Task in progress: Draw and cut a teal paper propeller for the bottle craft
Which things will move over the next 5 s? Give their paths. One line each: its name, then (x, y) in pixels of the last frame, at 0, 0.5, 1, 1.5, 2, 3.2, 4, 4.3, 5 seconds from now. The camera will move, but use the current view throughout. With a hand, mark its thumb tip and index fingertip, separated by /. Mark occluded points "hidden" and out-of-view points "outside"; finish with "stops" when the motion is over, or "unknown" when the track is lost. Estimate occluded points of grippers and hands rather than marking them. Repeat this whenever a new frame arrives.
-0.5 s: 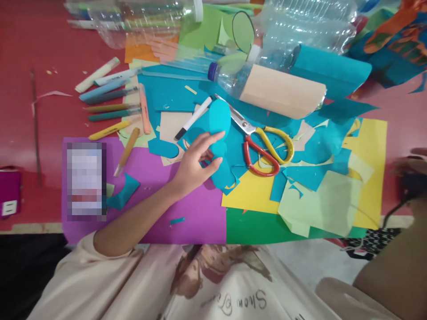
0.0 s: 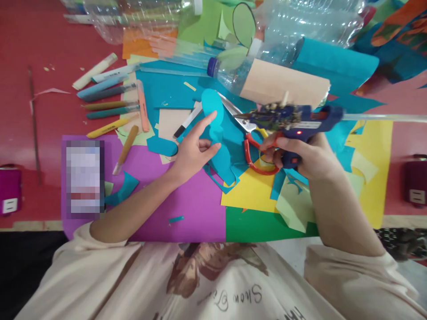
dark blue hot glue gun: (292, 124) (269, 141) (263, 145) (263, 146) (265, 144) (273, 140) (270, 143) stops
right hand: (271, 141)/(270, 146) (247, 154)/(252, 153) (244, 157)/(253, 152) (242, 158)/(249, 149) (244, 156)/(254, 152) (252, 152)/(255, 143) (249, 156)/(257, 151) stops

